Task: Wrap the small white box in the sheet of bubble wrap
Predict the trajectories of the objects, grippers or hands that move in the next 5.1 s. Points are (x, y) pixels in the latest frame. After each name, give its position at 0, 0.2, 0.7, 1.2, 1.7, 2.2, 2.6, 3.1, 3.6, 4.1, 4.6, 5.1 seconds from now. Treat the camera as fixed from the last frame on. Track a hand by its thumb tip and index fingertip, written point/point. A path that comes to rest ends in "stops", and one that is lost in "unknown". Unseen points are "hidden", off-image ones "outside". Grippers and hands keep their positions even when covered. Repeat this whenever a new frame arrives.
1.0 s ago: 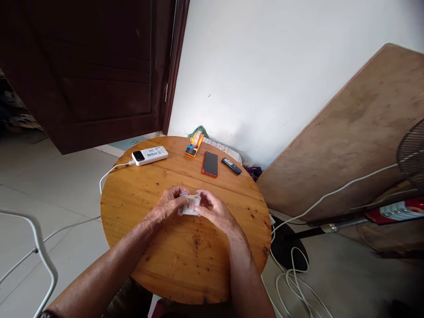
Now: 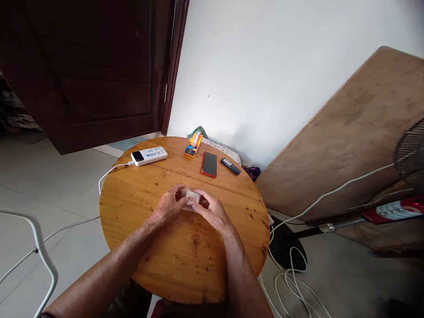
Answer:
left hand: (187, 199)/(187, 188) (186, 199)/(187, 188) (187, 199)/(188, 189) (184, 190)/(180, 184) (184, 191)/(181, 185) (184, 196)/(184, 189) stops

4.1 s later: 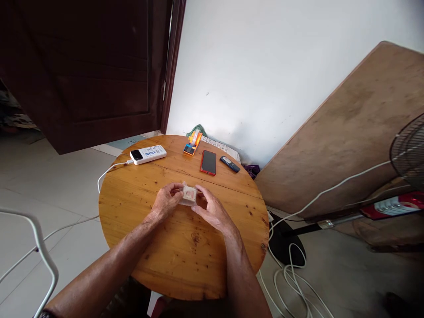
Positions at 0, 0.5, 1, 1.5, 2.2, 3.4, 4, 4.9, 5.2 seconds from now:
sheet of bubble wrap: (189, 196) (188, 195) (189, 202) (187, 202) (187, 203) (191, 205) stops
small white box: (189, 194) (189, 194) (189, 200) (188, 200) (187, 201) (191, 203) (191, 204) stops
left hand: (183, 193)/(184, 188) (182, 195)/(182, 185) (183, 196)/(184, 189) (183, 194)/(182, 186) (183, 195)/(184, 189) (185, 199)/(189, 195) stops
right hand: (194, 207)/(193, 185) (193, 206)/(193, 183) (193, 207)/(193, 189) (193, 198)/(192, 195) (194, 197)/(191, 197) (196, 194)/(192, 197) (195, 195)/(192, 198) (194, 197)/(191, 199) (192, 199)/(189, 196)

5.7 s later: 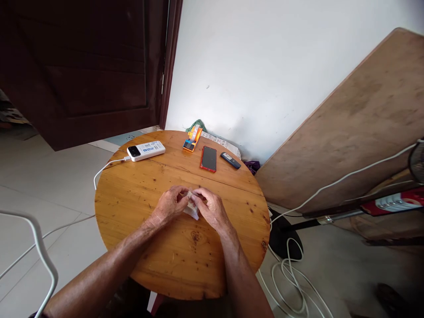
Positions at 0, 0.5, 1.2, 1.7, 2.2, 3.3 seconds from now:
sheet of bubble wrap: (191, 206) (192, 207) (192, 207) (193, 207) (193, 208) (199, 201)
left hand: (187, 197)/(190, 194) (186, 197)/(190, 193) (186, 198)/(190, 194) (187, 197)/(190, 194) (186, 198)/(190, 194) (196, 210)/(194, 193)
right hand: (194, 195)/(190, 197) (193, 195)/(190, 197) (193, 196)/(190, 197) (193, 197)/(190, 197) (196, 193)/(192, 198) (211, 183)/(207, 184)

